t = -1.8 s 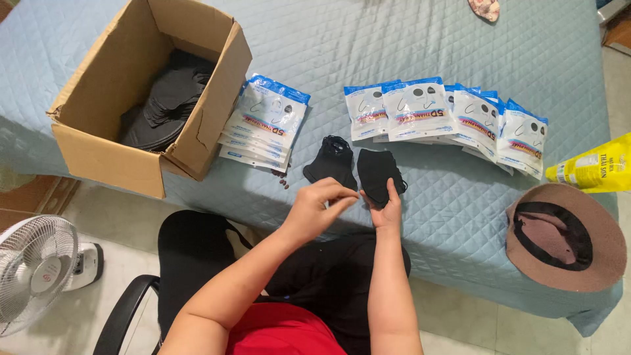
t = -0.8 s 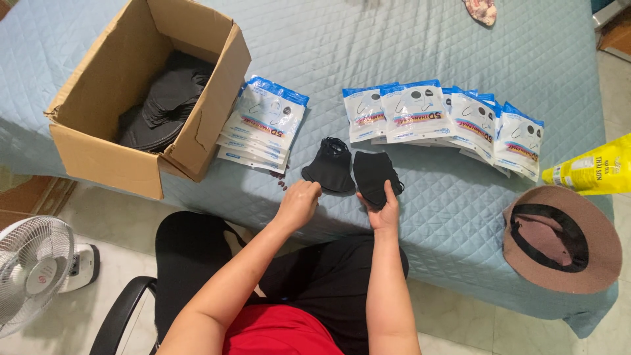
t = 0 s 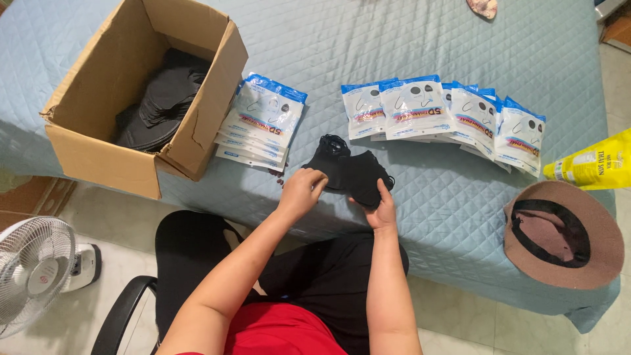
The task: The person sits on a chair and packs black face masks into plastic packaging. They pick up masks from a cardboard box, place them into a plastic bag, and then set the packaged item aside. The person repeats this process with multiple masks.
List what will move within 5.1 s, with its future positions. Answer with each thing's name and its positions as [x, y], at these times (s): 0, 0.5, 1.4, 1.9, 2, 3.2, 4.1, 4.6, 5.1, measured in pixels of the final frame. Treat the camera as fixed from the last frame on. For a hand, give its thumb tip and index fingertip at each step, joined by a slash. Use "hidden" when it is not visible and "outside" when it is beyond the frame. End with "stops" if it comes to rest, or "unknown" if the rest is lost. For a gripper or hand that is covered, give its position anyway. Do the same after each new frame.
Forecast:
stack of black face masks: [365, 177] [360, 183] [381, 175] [369, 178] [366, 178] [381, 176] [373, 178] [371, 178] [361, 184]
black face mask: hidden [356, 181] [330, 162] [332, 161] [332, 161] hidden hidden hidden hidden
left hand: [327, 182]/[325, 181] [336, 177]/[333, 171] [316, 166]/[315, 154] [319, 165]/[314, 154] [324, 164]/[320, 155] [312, 161]/[312, 157] [309, 168]/[309, 160] [312, 168]/[310, 159] [345, 182]/[336, 161]
right hand: [379, 177]/[369, 176] [369, 182]/[363, 178] [400, 174]/[390, 177] [385, 174]/[373, 176] [382, 176]/[369, 176] [399, 175]/[386, 176] [391, 173]/[379, 175] [388, 174]/[376, 175] [371, 180]/[365, 178]

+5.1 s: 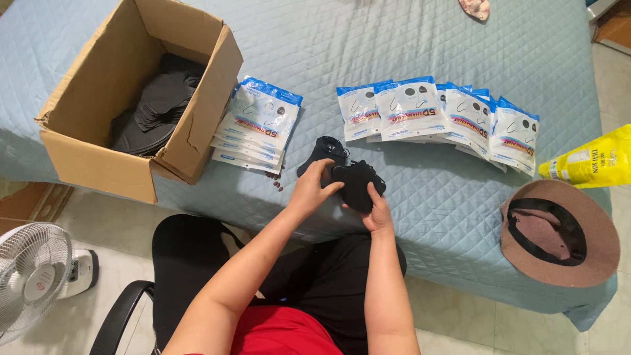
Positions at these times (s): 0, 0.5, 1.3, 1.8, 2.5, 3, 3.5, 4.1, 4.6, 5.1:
stack of black face masks: [358, 186] [355, 190] [369, 177] [364, 178] [367, 178] [369, 178] [368, 179] [369, 180] [369, 180] [354, 188]
black face mask: [354, 184] [343, 177] [326, 162] [321, 164] stops
left hand: [342, 184]/[333, 163] [323, 171]/[323, 172] [309, 168]/[309, 157] [312, 170]/[307, 157] [287, 167]/[288, 159] [276, 187]/[277, 180] [277, 188]/[277, 184] [335, 268]/[332, 263] outside [334, 188]/[332, 171]
right hand: [368, 182]/[361, 179] [365, 183]/[356, 179] [388, 176]/[378, 177] [380, 177]/[370, 177] [384, 177]/[375, 177] [383, 178]/[375, 178] [383, 177]/[376, 179] [384, 178]/[375, 180] [384, 182]/[375, 176] [371, 184]/[356, 185]

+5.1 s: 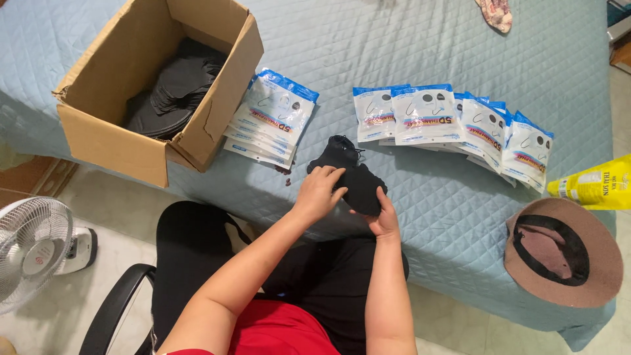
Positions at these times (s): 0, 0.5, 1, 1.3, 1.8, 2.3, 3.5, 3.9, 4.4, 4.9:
stack of black face masks: [363, 189] [362, 189] [368, 185] [383, 183] [380, 180] [379, 181] [364, 184] stops
black face mask: hidden [359, 186] [353, 173] [350, 154] [337, 160] stops
left hand: [344, 187]/[343, 170] [341, 185]/[339, 176] [332, 173]/[332, 171] [324, 153]/[324, 148] [316, 164]/[318, 157] [323, 172]/[320, 153] [325, 190]/[322, 155] stops
right hand: [380, 186]/[365, 186] [377, 185]/[366, 184] [383, 182]/[369, 180] [397, 179]/[386, 179] [396, 178]/[385, 179] [396, 179]/[384, 180] [377, 181]/[369, 179] stops

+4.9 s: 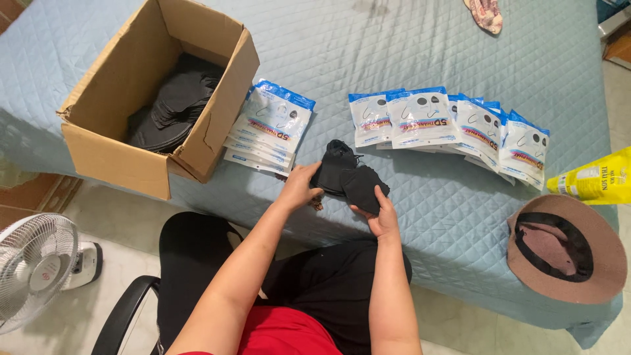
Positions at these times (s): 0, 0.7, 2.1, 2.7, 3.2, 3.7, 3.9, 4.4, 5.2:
stack of black face masks: [364, 189] [363, 189] [362, 192] [366, 194] [386, 183] [382, 183] [379, 184] [380, 183] [369, 186]
black face mask: hidden hidden [361, 190] [353, 176] [338, 164] stops
left hand: [321, 194]/[321, 163] [322, 194]/[321, 162] [345, 191]/[340, 175] [330, 170]/[332, 164] [317, 172]/[315, 160] stops
right hand: [376, 185]/[369, 183] [376, 185]/[369, 184] [380, 186]/[364, 186] [381, 184]/[366, 183] [407, 183]/[393, 182] [403, 181]/[388, 181] [401, 181]/[387, 181] [401, 181]/[387, 181] [386, 183]/[373, 184]

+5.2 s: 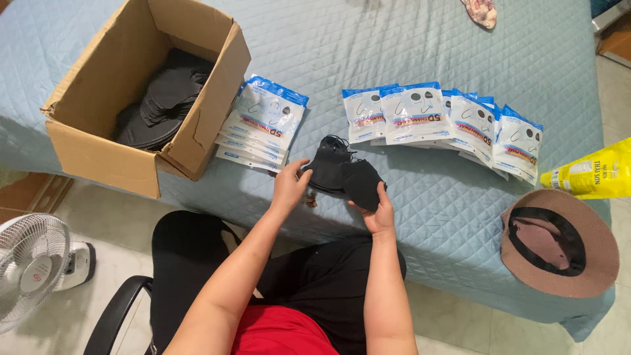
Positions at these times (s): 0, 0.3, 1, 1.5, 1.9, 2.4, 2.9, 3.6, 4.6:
stack of black face masks: [363, 183] [353, 188] [352, 189] [353, 189] [365, 191] [379, 176] [373, 177] stops
black face mask: hidden [349, 185] [347, 186] [344, 184] [338, 169] [330, 163] stops
left hand: [309, 170]/[308, 160] [330, 180]/[328, 166] [329, 180]/[325, 173] [322, 172]/[324, 166] [315, 164]/[317, 160] [307, 165]/[309, 160] stops
right hand: [381, 180]/[368, 181] [367, 184]/[356, 184] [365, 184]/[357, 185] [366, 184]/[357, 184] [370, 184]/[363, 182] [393, 179]/[387, 180] [389, 178]/[381, 178] stops

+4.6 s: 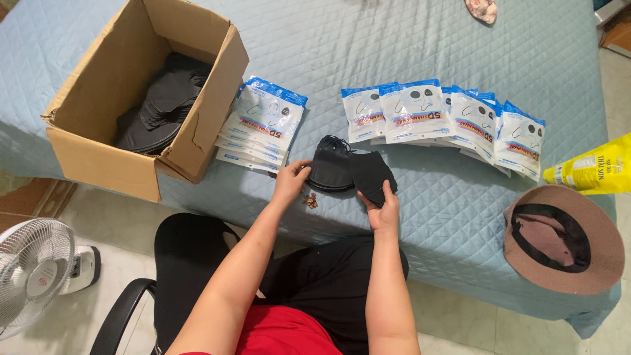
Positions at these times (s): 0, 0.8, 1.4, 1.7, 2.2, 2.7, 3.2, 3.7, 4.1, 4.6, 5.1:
stack of black face masks: [372, 177] [358, 188] [376, 184] [379, 179] [368, 181] [359, 185] [358, 182] [354, 184] [372, 191] [362, 198] [359, 200]
black face mask: hidden [351, 184] [341, 165] [331, 165] stops
left hand: [308, 170]/[310, 163] [333, 178]/[327, 173] [315, 159]/[316, 156] [309, 168]/[310, 163] [311, 167]/[312, 161] [314, 171]/[311, 159] [332, 192]/[322, 148] [327, 193]/[319, 152] [328, 193]/[319, 149] [344, 191]/[345, 178] [337, 191]/[338, 182]
right hand: [387, 178]/[379, 176] [364, 185]/[361, 182] [386, 178]/[377, 179] [396, 178]/[385, 179] [383, 179]/[375, 173] [376, 181]/[366, 177] [374, 180]/[364, 175] [369, 179]/[360, 176] [389, 189]/[377, 186] [373, 196]/[368, 194] [373, 193]/[366, 192]

